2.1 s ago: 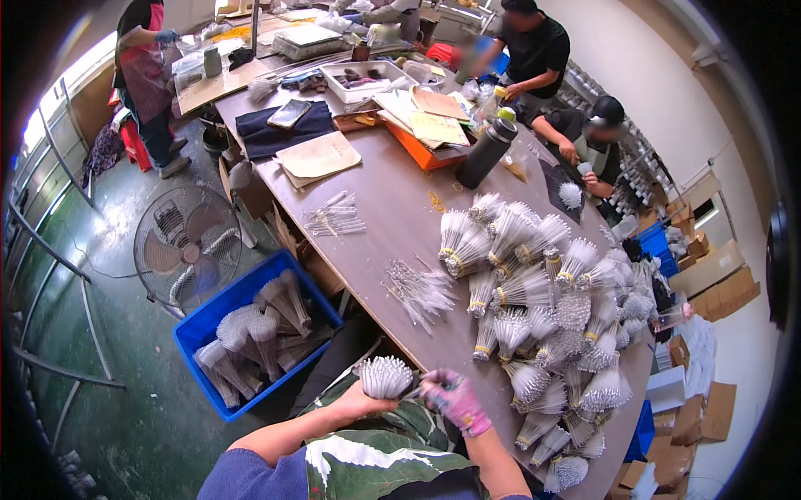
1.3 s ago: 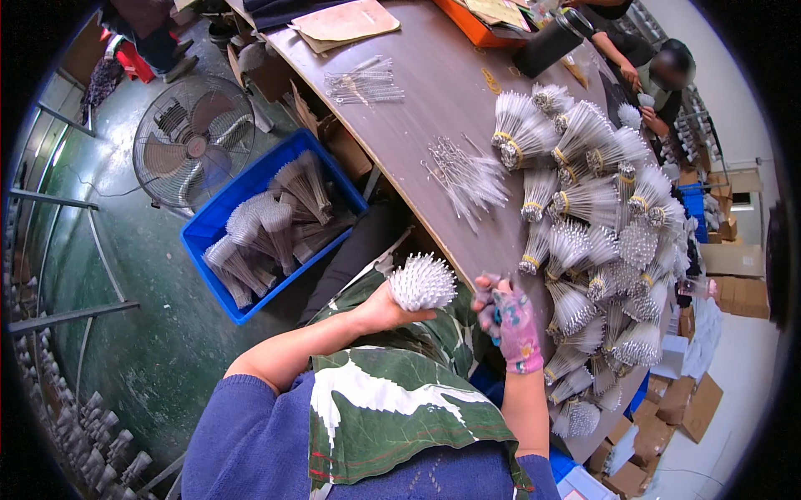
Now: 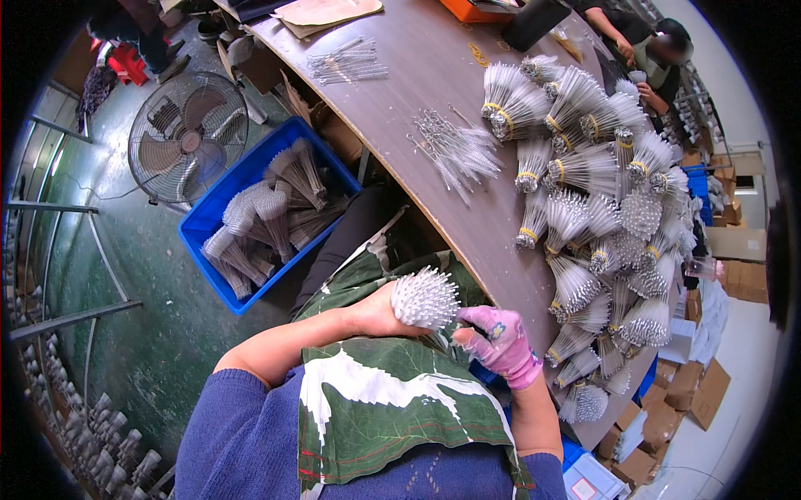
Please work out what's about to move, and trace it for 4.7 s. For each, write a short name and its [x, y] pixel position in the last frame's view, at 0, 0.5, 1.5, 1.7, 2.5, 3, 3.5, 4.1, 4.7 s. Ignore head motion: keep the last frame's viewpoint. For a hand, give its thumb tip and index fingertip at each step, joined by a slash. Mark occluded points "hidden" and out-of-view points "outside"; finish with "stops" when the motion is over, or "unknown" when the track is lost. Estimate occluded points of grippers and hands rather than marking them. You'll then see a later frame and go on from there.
bundle of thin white brushes: [424, 299] [426, 304] [425, 305] [425, 307] [426, 307] [427, 310] stops
small thread snips: [464, 324] [461, 331] [457, 339] [456, 340] [461, 340] [460, 343] stops
right hand: [455, 336]/[462, 319] [449, 346]/[455, 328] [464, 327]/[444, 348] [463, 324]/[442, 348] [464, 330]/[453, 348] [465, 333]/[454, 349] [463, 334]/[455, 351] stops

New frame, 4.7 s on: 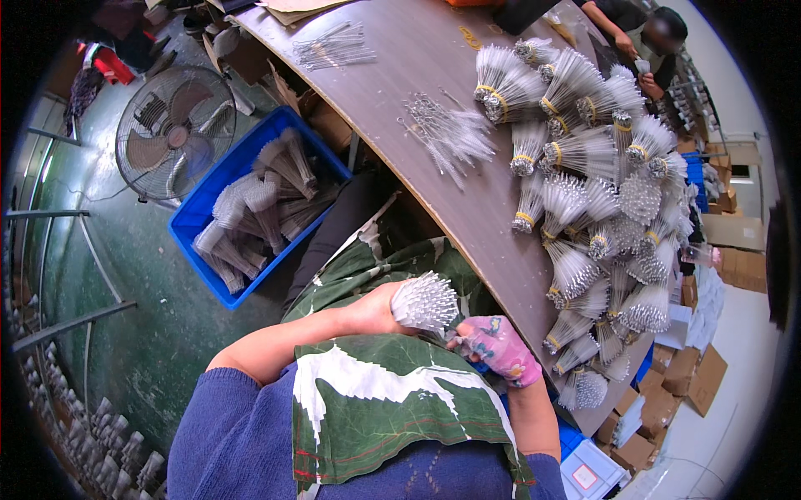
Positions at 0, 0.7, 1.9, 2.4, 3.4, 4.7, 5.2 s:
bundle of thin white brushes: [423, 302] [421, 278] [422, 278] [424, 254] [419, 284] [423, 302] [427, 298]
small thread snips: [456, 336] [474, 300] [471, 302] [469, 271] [459, 246] [478, 277] [467, 283]
left hand: [421, 334]/[435, 298] [429, 316]/[435, 281] [425, 300]/[421, 262] [433, 285]/[424, 243] [418, 304]/[422, 268] [416, 317]/[427, 273] [419, 324]/[431, 281]
right hand: [463, 326]/[453, 344] [451, 313]/[456, 296] [452, 303]/[459, 289] [457, 264]/[462, 259] [442, 249]/[437, 240] [469, 286]/[464, 273] [461, 276]/[462, 264]

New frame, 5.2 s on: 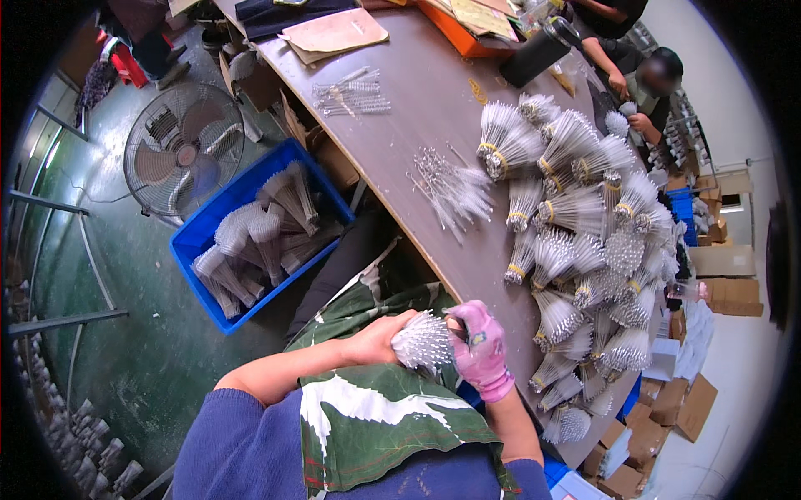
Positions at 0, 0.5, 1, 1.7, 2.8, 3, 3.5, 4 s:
bundle of thin white brushes: [422, 341] [412, 317] [424, 327] [418, 358] [420, 377] stops
small thread snips: [461, 330] [489, 240] [465, 320] hidden [448, 352] [450, 353] [448, 362] [448, 362]
left hand: [414, 364]/[425, 325] [417, 344]/[419, 305] [420, 342]/[425, 300] [415, 341]/[427, 336] [430, 360]/[431, 356] stops
right hand: [455, 323]/[457, 313] [495, 226]/[497, 217] [460, 313]/[448, 306] [439, 355]/[439, 343] [446, 359]/[445, 355] [458, 354]/[452, 353] [453, 365]/[451, 360] [451, 365]/[455, 360]

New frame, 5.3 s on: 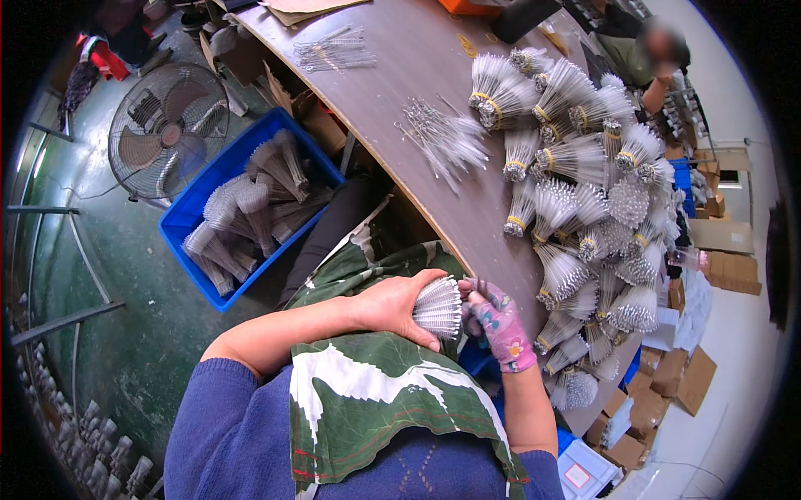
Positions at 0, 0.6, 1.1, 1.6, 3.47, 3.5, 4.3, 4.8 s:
small thread snips: [473, 294] [469, 330] [461, 332] [486, 306] [459, 305] [459, 304] [484, 209] [478, 301]
left hand: [433, 349]/[445, 274] [423, 319]/[434, 262] [417, 317]/[435, 261] [430, 324]/[428, 276] [426, 347]/[448, 322] [426, 347]/[448, 322] [428, 330]/[443, 312] [428, 337]/[446, 306]
right hand: [473, 295]/[463, 287] [473, 331]/[463, 336] [461, 324]/[453, 340] [491, 299]/[472, 303] [449, 313]/[441, 295] [448, 313]/[440, 296] [493, 176]/[498, 173] [482, 288]/[467, 312]

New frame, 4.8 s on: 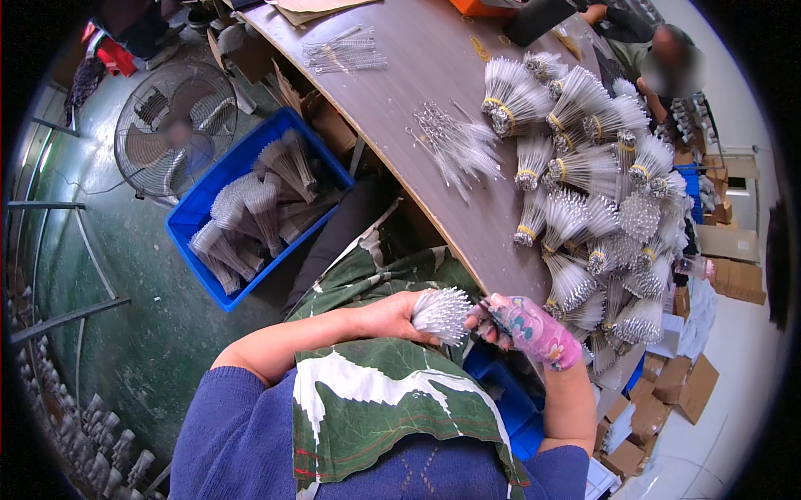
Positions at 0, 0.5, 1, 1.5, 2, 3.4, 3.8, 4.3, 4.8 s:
bundle of thin white brushes: [442, 315] [441, 314] [441, 315] [441, 317] [441, 316] [435, 314] [438, 302] [434, 296] [438, 291]
small thread snips: [486, 311] [475, 327] [468, 330] [469, 333] [465, 333] [468, 317] [472, 305] [473, 287] [515, 247]
single thin white brush: hidden hidden hidden hidden hidden hidden hidden [452, 318] [500, 213]
left hand: [435, 344]/[454, 313] [432, 334]/[448, 288] [427, 332]/[445, 286] [427, 332]/[447, 289] [422, 328]/[445, 287] [434, 340]/[451, 318] [440, 331]/[456, 309] [438, 322]/[444, 302] [437, 315]/[440, 309]
right hand: [491, 298]/[474, 322] [471, 320]/[477, 338] [465, 318]/[467, 337] [470, 322]/[467, 346] [466, 320]/[463, 345] [454, 327]/[457, 305] [454, 310]/[462, 292] [458, 292]/[457, 282] [526, 219]/[522, 214]

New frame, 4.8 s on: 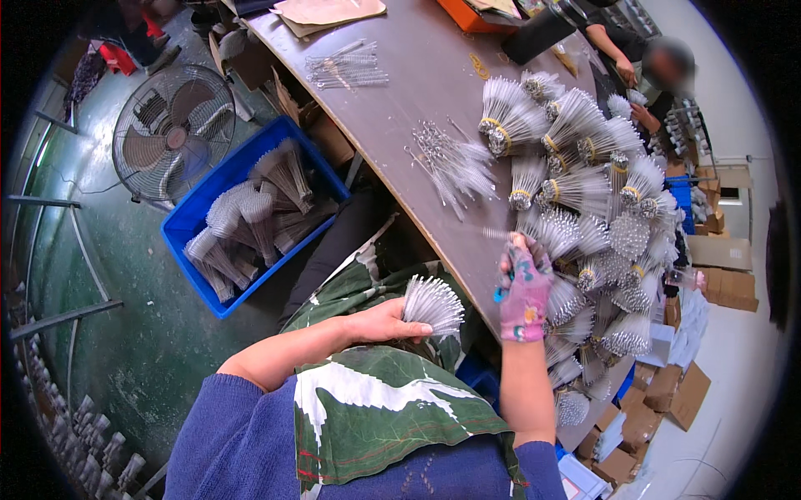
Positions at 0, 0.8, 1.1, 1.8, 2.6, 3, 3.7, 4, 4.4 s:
bundle of thin white brushes: [433, 306] [432, 299] [437, 303] [430, 337] [432, 339] [428, 324] stops
small thread snips: [509, 266] [478, 308] [477, 322] [476, 303] [486, 307] [510, 202] [515, 221] [512, 226] [462, 298]
single thin white brush: hidden hidden hidden hidden [462, 299] [485, 180] hidden hidden hidden
left hand: [432, 330]/[435, 324] [429, 324]/[441, 304] [432, 326]/[446, 307] [414, 355]/[435, 343] [412, 354]/[434, 343] [409, 342]/[430, 327] stops
right hand: [522, 240]/[518, 235] [478, 304]/[475, 287] [453, 331]/[463, 304] [463, 313]/[455, 305] [493, 285]/[491, 282] [506, 191]/[508, 184] [501, 211]/[499, 209] [492, 225]/[490, 217] [454, 306]/[448, 294]

